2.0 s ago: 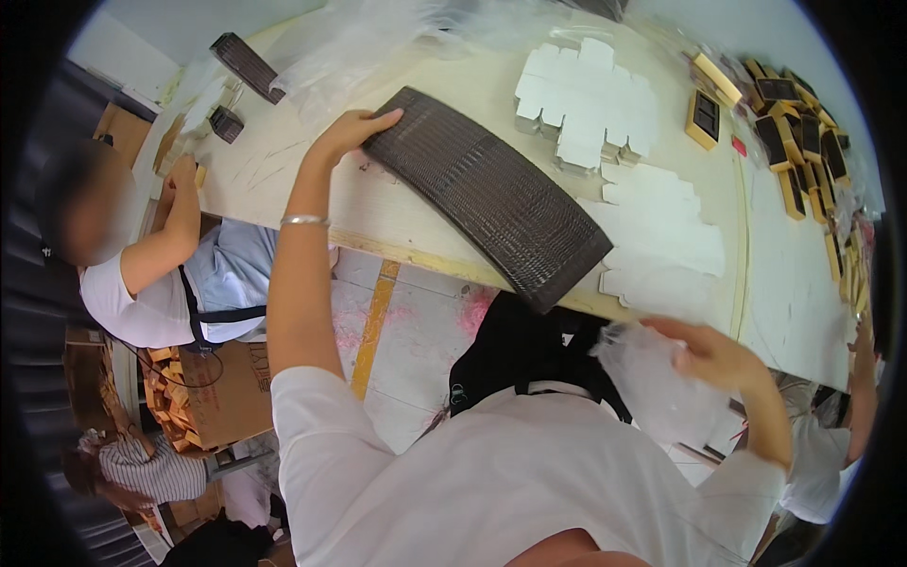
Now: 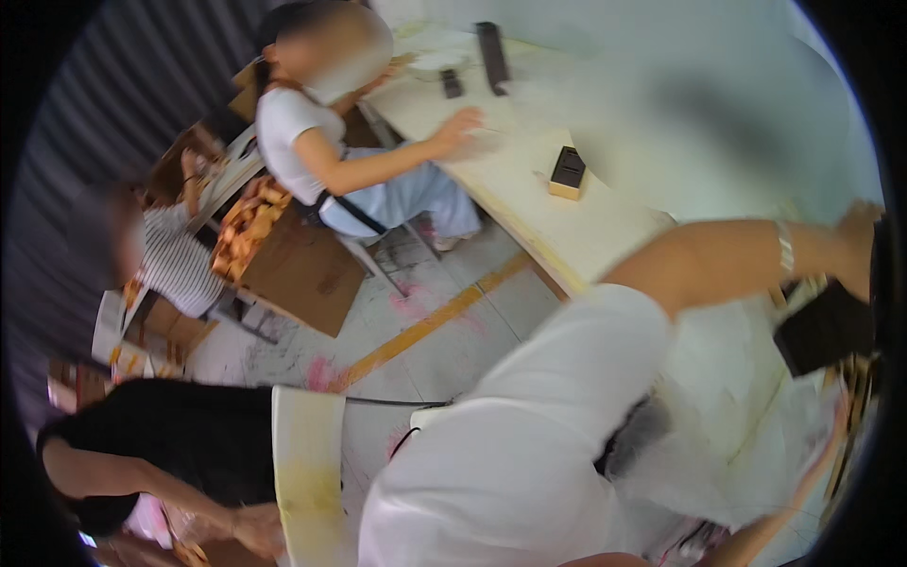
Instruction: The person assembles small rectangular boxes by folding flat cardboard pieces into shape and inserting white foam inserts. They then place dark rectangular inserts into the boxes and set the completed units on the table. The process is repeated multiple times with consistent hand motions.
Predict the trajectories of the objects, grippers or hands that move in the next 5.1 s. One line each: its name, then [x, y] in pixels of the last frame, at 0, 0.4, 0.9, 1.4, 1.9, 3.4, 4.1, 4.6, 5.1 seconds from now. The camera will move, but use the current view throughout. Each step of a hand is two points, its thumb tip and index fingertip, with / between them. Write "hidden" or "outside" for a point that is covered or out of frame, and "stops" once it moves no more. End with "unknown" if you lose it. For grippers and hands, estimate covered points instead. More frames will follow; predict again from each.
tall stack of dark brown plastic trays: [833, 323] [847, 262] [792, 308] stops
clear plastic bag: [716, 425] [765, 199] [765, 199] [765, 199] [765, 199] [765, 199] hidden hidden hidden
assembled gold box with dark insert: [567, 172] [567, 172] [595, 197] [826, 313] hidden hidden hidden hidden hidden
gold and white folding cardboard box: [689, 310] [689, 310] [689, 310] [689, 310] [689, 310] [662, 341] [650, 353] [686, 321] [650, 343]

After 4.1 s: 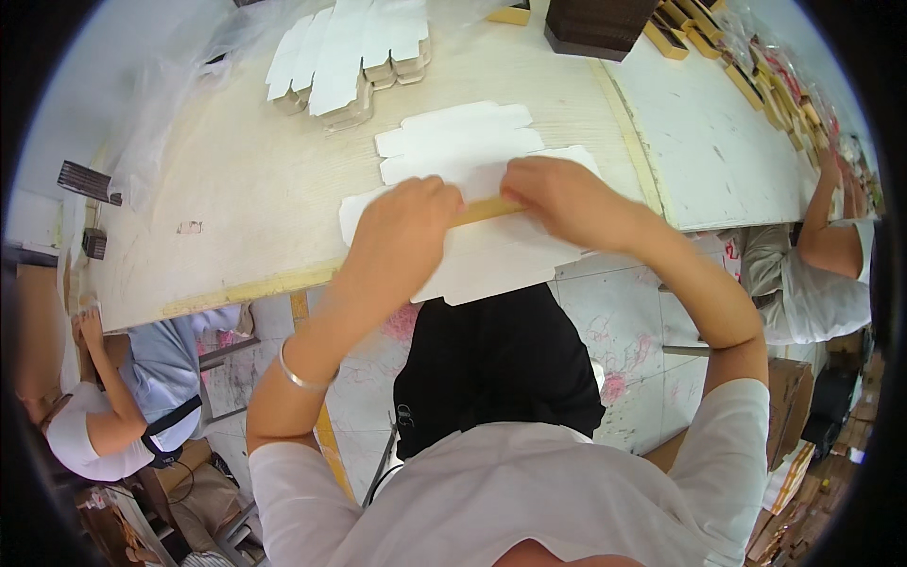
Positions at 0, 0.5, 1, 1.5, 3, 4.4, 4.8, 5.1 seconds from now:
gold and white folding cardboard box: [482, 234] [483, 175] [467, 232] [455, 231] [452, 201] [463, 207] [437, 227] [444, 228]
left hand: [454, 221]/[448, 211] [463, 204]/[447, 176] [465, 216]/[465, 188] [461, 188]/[468, 174] [471, 249]/[447, 239] [453, 266]/[425, 246] [441, 272]/[443, 238] [451, 293]/[439, 253]
right hand: [512, 202]/[515, 196] [481, 318]/[477, 265] [499, 269]/[496, 251] [484, 277]/[486, 266] [517, 285]/[478, 249] [533, 188]/[521, 162] [530, 232]/[486, 207] [517, 262]/[485, 248]

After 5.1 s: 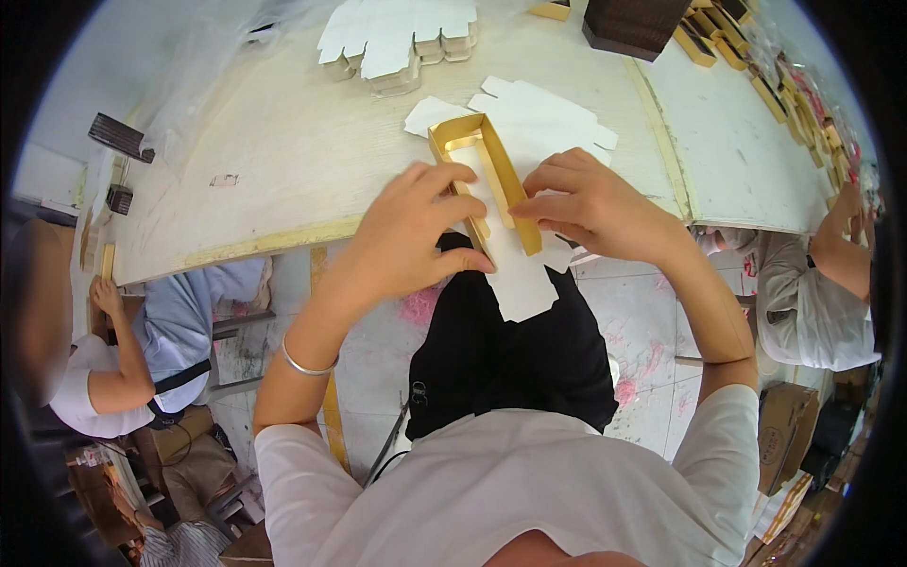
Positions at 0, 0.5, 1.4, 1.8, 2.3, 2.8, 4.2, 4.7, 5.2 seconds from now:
gold and white folding cardboard box: [485, 187] [470, 169] [467, 157] [464, 157] [485, 158] [484, 166] [512, 157] [517, 168] [524, 176]
left hand: [484, 257]/[475, 216] [494, 228]/[492, 203] [484, 203]/[475, 173] [498, 216]/[486, 203] [488, 217]/[479, 214] [513, 235]/[477, 217] [463, 200]/[449, 121] [479, 213]/[469, 112] [494, 203]/[492, 138]
right hand: [549, 234]/[519, 216] [529, 249]/[507, 208] [506, 199]/[508, 169] [508, 221]/[503, 203] [499, 113]/[496, 95] [489, 130]/[483, 127] unknown

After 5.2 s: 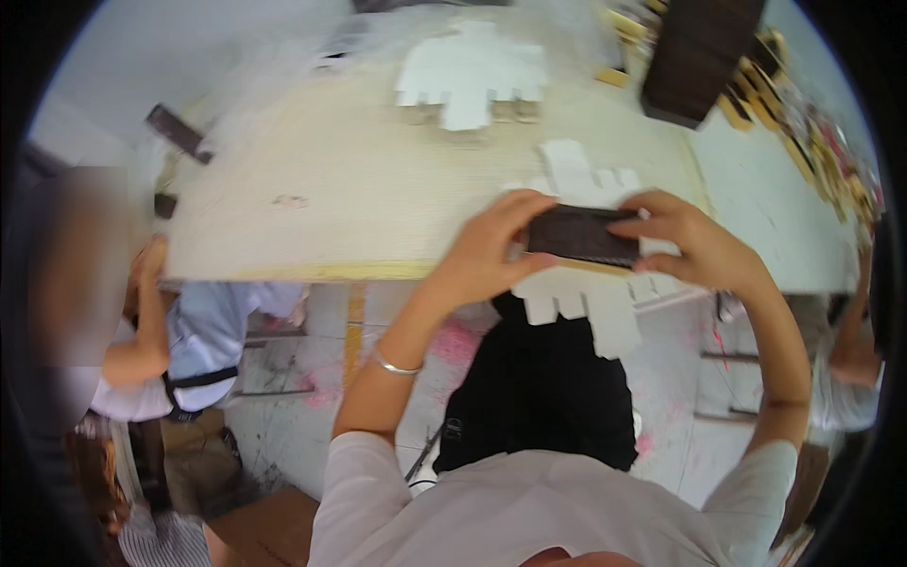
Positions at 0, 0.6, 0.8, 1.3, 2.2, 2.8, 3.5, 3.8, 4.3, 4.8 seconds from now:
gold and white folding cardboard box: [584, 244] [591, 237] [598, 228] [753, 120] [768, 172] stops
dark brown plastic tray insert: [584, 234] [596, 231] [602, 220] [756, 117] [772, 169] stops
gold and white folding cardboard box: [588, 252] [588, 252] [588, 252] [592, 248] [552, 247] [562, 255] [559, 273] [572, 262] [550, 279] [539, 279]
left hand: [551, 263]/[555, 203] [574, 268]/[577, 212] [585, 269]/[582, 203] [556, 328]/[562, 254] [551, 343]/[557, 289] [541, 310]/[536, 286] [541, 266]/[532, 259] [558, 245]/[543, 225] [537, 242]/[520, 227] [550, 258]/[558, 222]
right hand: [640, 272]/[618, 229] [633, 289]/[619, 231] [639, 259]/[629, 215] [778, 202]/[791, 151] [639, 301]/[619, 252] [612, 309]/[610, 292] [595, 270]/[596, 264] [605, 232]/[605, 229] [621, 327]/[611, 306] [561, 319]/[559, 301]

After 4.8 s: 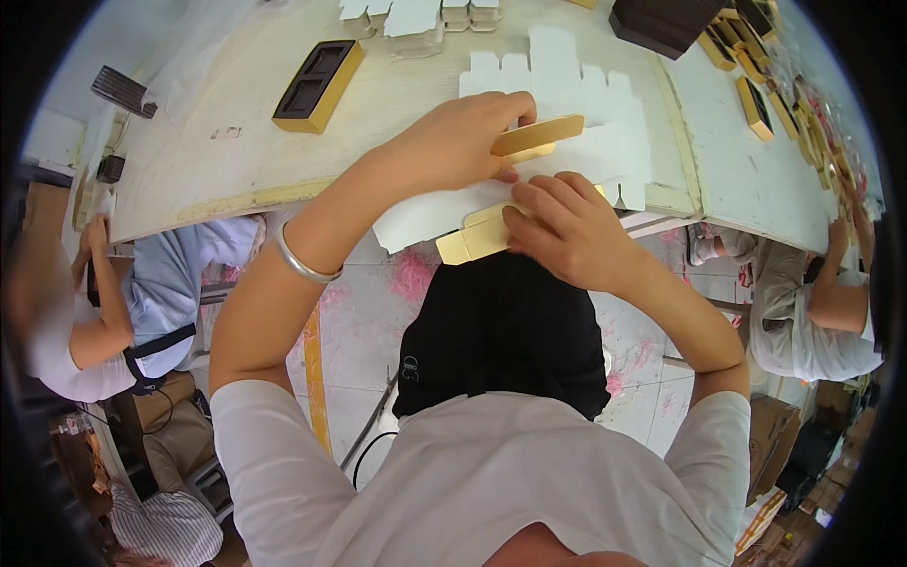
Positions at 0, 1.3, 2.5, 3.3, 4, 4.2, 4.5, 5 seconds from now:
gold and white folding cardboard box: [496, 191] [501, 125] [501, 121] [464, 146] [473, 120] [465, 124] [458, 123] [453, 121]
left hand: [509, 169]/[518, 131] [499, 184]/[505, 147] [511, 147]/[495, 139] [489, 189]/[490, 161] [489, 190]/[482, 166] [479, 187]/[473, 177] [465, 190]/[460, 177] [469, 165]/[452, 130]
right hand: [523, 237]/[520, 215] [523, 168]/[530, 139] [529, 173]/[524, 151] [520, 203]/[510, 187] [508, 191]/[502, 173] [533, 201]/[517, 142] [512, 209]/[510, 191] [483, 173]/[488, 155]

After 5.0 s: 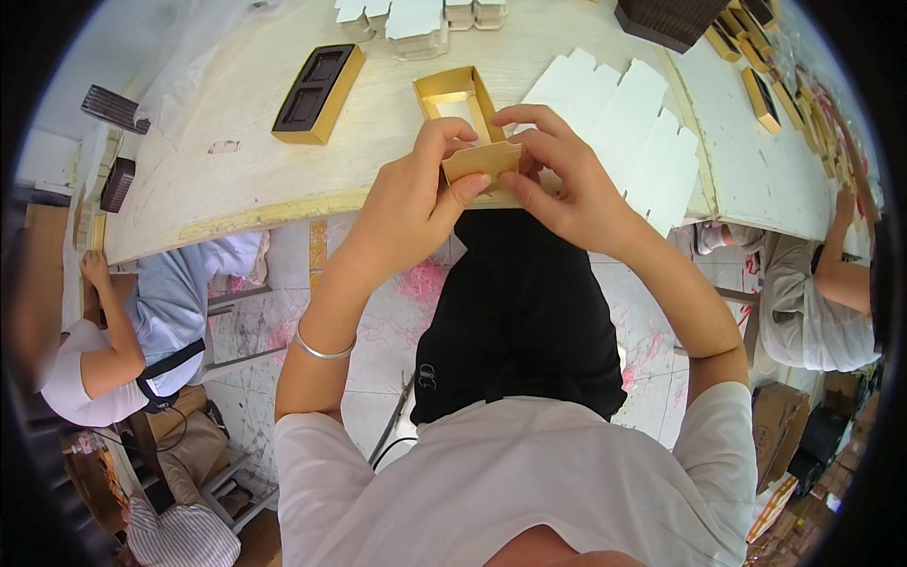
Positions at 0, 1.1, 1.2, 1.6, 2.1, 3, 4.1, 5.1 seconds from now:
gold and white folding cardboard box: [466, 128] [456, 148] [456, 147] [457, 151] [466, 143] [592, 171] [586, 168] [795, 82]
dark brown plastic tray insert: hidden hidden hidden hidden hidden [604, 156] [601, 156] [796, 78]
left hand: [486, 174]/[465, 137] [431, 102]/[434, 83] [433, 105]/[443, 95] [430, 118]/[436, 101] [415, 176]/[412, 98] [554, 202]/[529, 111] [544, 189]/[542, 114] [556, 272]/[559, 171]
right hand: [500, 182]/[505, 163] [527, 195]/[518, 192] [524, 196]/[516, 191] [589, 55]/outside unknown

